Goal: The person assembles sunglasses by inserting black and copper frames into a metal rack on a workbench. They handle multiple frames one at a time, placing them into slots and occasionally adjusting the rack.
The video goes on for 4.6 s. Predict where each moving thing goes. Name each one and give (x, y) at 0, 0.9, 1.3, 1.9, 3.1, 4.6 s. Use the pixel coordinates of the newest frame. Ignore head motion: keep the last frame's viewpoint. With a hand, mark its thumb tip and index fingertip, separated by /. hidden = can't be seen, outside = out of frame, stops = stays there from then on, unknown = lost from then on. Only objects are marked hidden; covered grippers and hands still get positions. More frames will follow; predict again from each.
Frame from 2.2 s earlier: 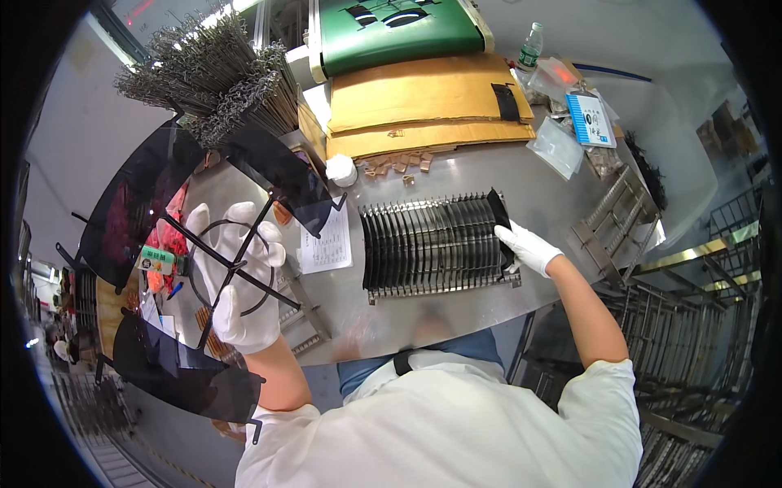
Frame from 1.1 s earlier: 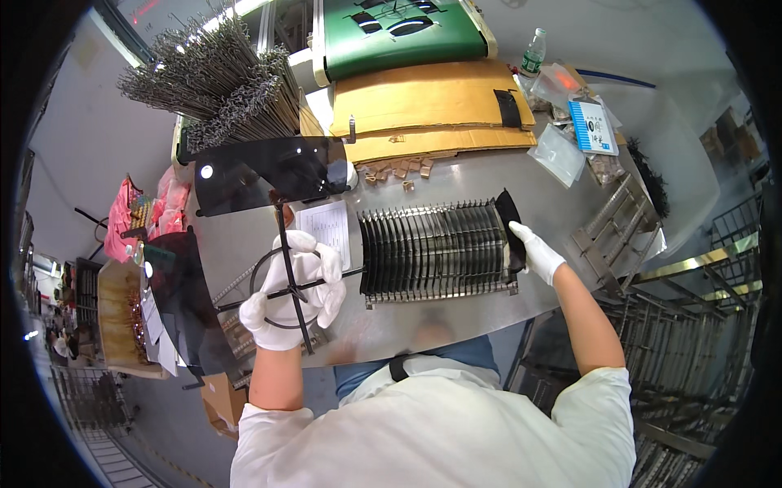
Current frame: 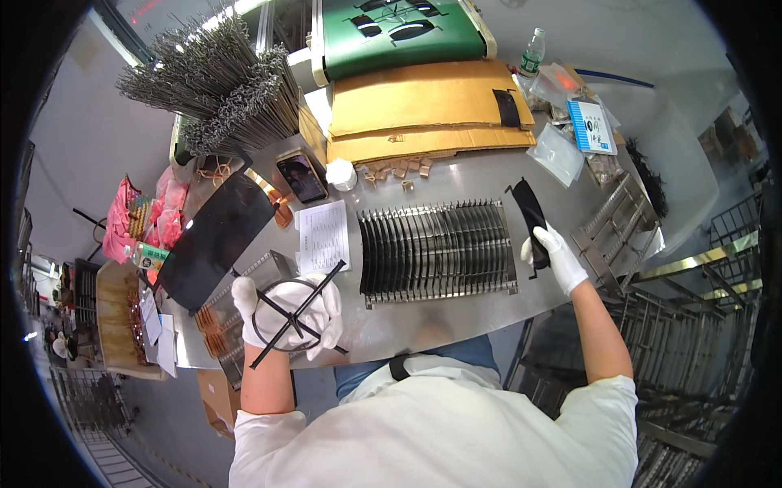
metal slotted rack: (436, 251) (436, 251) (436, 251) (436, 251) (452, 247) (461, 262)
black ring-and-cross lens frame: (292, 317) (404, 350) (131, 252) hidden hidden hidden
dark sunglass lens: (217, 240) (445, 304) (548, 222) (514, 231) hidden hidden
left hand: (217, 280)/(332, 311) (446, 336)/(430, 354) (100, 270)/(108, 201) (172, 43)/(145, 39) (73, 144)/(75, 146) (369, 242)/(369, 241)
right hand: (537, 223)/(521, 233) (462, 301)/(429, 247) (551, 223)/(537, 227) (519, 228)/(510, 246) (529, 285)/(536, 266) (446, 259)/(423, 225)

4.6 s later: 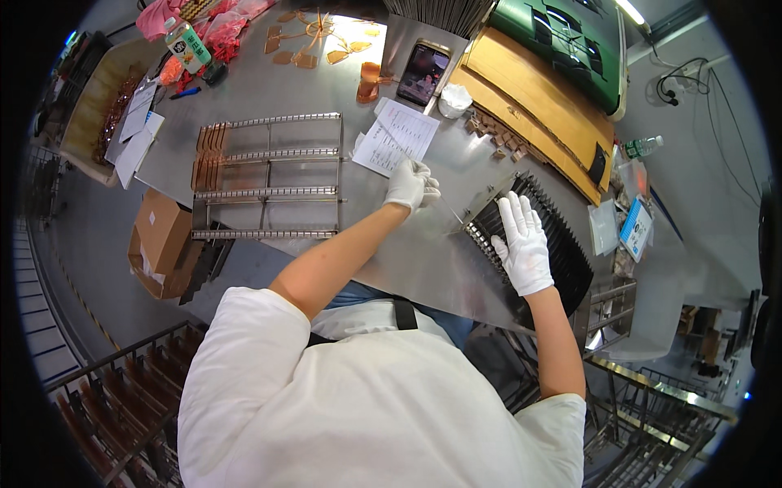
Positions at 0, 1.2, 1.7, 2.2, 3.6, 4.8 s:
metal slotted rack: (528, 254) (526, 254) (528, 253) (515, 245) (501, 253) (501, 253)
thin metal rod: (403, 151) (457, 220) (466, 223) (444, 218) hidden hidden
left hand: (430, 174)/(430, 173) (453, 231)/(449, 208) (458, 231)/(450, 225) (439, 229)/(430, 226) outside (416, 134)/(418, 137)
right hand: (496, 239)/(505, 199) (541, 304)/(557, 273) (545, 313)/(562, 287) (542, 316)/(553, 292) (497, 208)/(501, 170) (492, 225)/(493, 182)

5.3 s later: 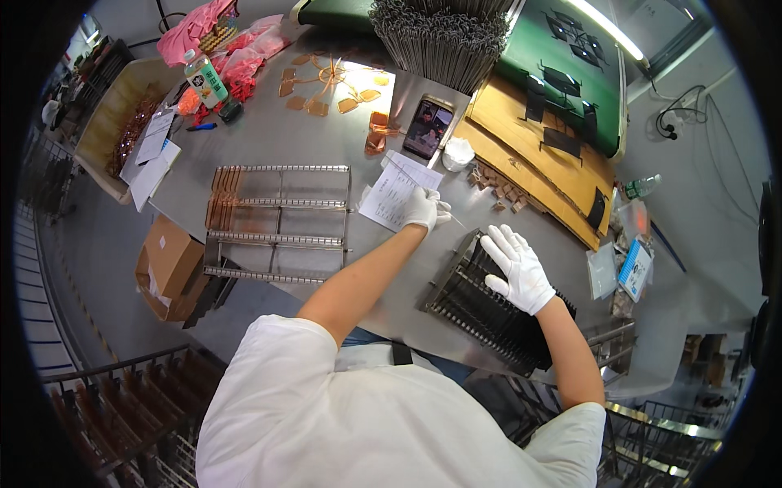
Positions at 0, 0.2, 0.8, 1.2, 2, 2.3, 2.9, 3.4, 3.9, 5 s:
metal slotted rack: (491, 303) (491, 303) (491, 303) (491, 303) (491, 303) (516, 296) (549, 315) (516, 304) (520, 303) (531, 290)
thin metal rod: (437, 204) (421, 193) (451, 218) (472, 233) hidden hidden hidden hidden hidden hidden
left hand: (435, 194)/(436, 194) (457, 212)/(457, 214) (430, 190)/(434, 192) (466, 223)/(458, 230) (413, 309)/(438, 261) (437, 313)/(446, 267) (499, 220)/(496, 207) (495, 287)/(496, 281) (502, 293)/(498, 282) (509, 287)/(513, 270)
right hand: (484, 278)/(486, 238) (484, 278)/(486, 237) (524, 299)/(529, 260) (538, 305)/(545, 269) (488, 374)/(486, 362) (501, 344)/(505, 324) (553, 311)/(550, 313) (508, 297)/(511, 284) (534, 349)/(537, 340) (529, 335)/(527, 334)

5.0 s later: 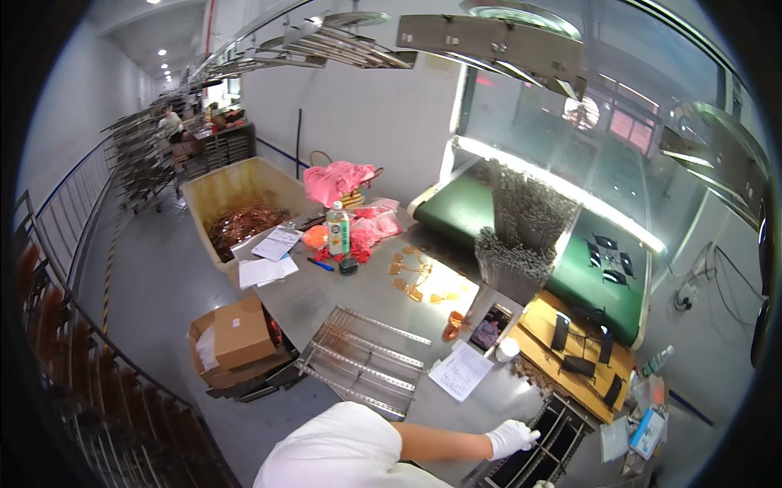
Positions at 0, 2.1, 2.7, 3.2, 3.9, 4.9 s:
metal slotted rack: outside outside outside outside (583, 474) (515, 444)
black ring-and-cross lens frame: (584, 343) (584, 343) (584, 343) (584, 343) (584, 343) (572, 357)
dark sunglass lens: (578, 366) (578, 366) (578, 366) (578, 366) (578, 366) (561, 382)
right hand: (538, 483)/(536, 484) (538, 485)/(541, 480) (533, 485)/(535, 480) outside outside (564, 399)/(569, 375)

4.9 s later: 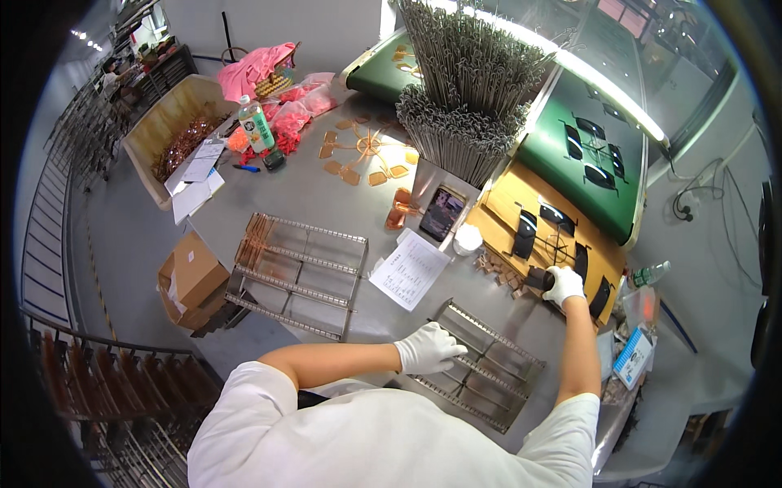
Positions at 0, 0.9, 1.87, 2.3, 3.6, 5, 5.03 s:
black ring-and-cross lens frame: (553, 250) (506, 367) (316, 249) (337, 262) (335, 286) (362, 353) (358, 361)
dark sunglass lens: (540, 279) (469, 427) (446, 338) (442, 327) (442, 327) hidden hidden
dark sunglass lens: (580, 261) (561, 398) (388, 219) (393, 234) (448, 329) hidden hidden
dark sunglass lens: (557, 218) (591, 334) (281, 149) (306, 165) (376, 212) hidden hidden
dark sunglass lens: (525, 234) (535, 285) (226, 281) (246, 284) (265, 239) (422, 299) (421, 306)
left hand: (451, 364)/(464, 350) (501, 369)/(542, 347) (305, 280)/(329, 191) (345, 280)/(363, 217) (310, 261)/(375, 265) (395, 341)/(373, 381) (392, 359)/(371, 381)
right hand: (544, 300)/(550, 269) (469, 359)/(487, 335) (431, 339)/(430, 338) (430, 332)/(484, 292) (440, 338)/(483, 301) (427, 341)/(456, 290) (417, 348)/(444, 293)

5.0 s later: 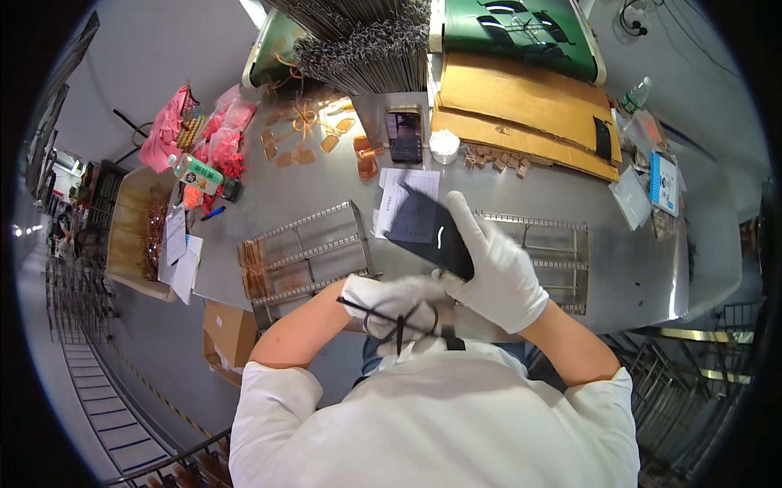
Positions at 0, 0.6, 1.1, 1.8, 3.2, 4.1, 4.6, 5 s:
metal slotted rack: (538, 262) (538, 262) (538, 262) (520, 259) (536, 253) stops
black ring-and-cross lens frame: (401, 322) (414, 32) hidden hidden hidden hidden hidden hidden
black ring-and-cross lens frame: (522, 27) (522, 27) (522, 27) (522, 27) (511, 194) (310, 221) (309, 229) (312, 264)
dark sunglass lens: (430, 232) (507, 247) (496, 256) (491, 265) hidden hidden hidden hidden
dark sunglass lens: hidden hidden hidden hidden (546, 262) (499, 229) (500, 236) hidden
dark sunglass lens: hidden hidden hidden hidden (497, 113) (410, 153) (391, 167) (512, 218)
left hand: (435, 301)/(428, 334) (318, 183)/(397, 79) (452, 232)/(454, 221) (462, 278)/(452, 251) (537, 221)/(519, 145) (312, 263)/(291, 163) (318, 254)/(309, 174) (269, 282)/(337, 215)
right hand: (452, 276)/(446, 206) (504, 240)/(488, 260) (487, 258)/(484, 255) (497, 223)/(523, 183) (559, 276)/(569, 235) (497, 229)/(487, 235) (482, 227)/(515, 182) (504, 254)/(480, 242)

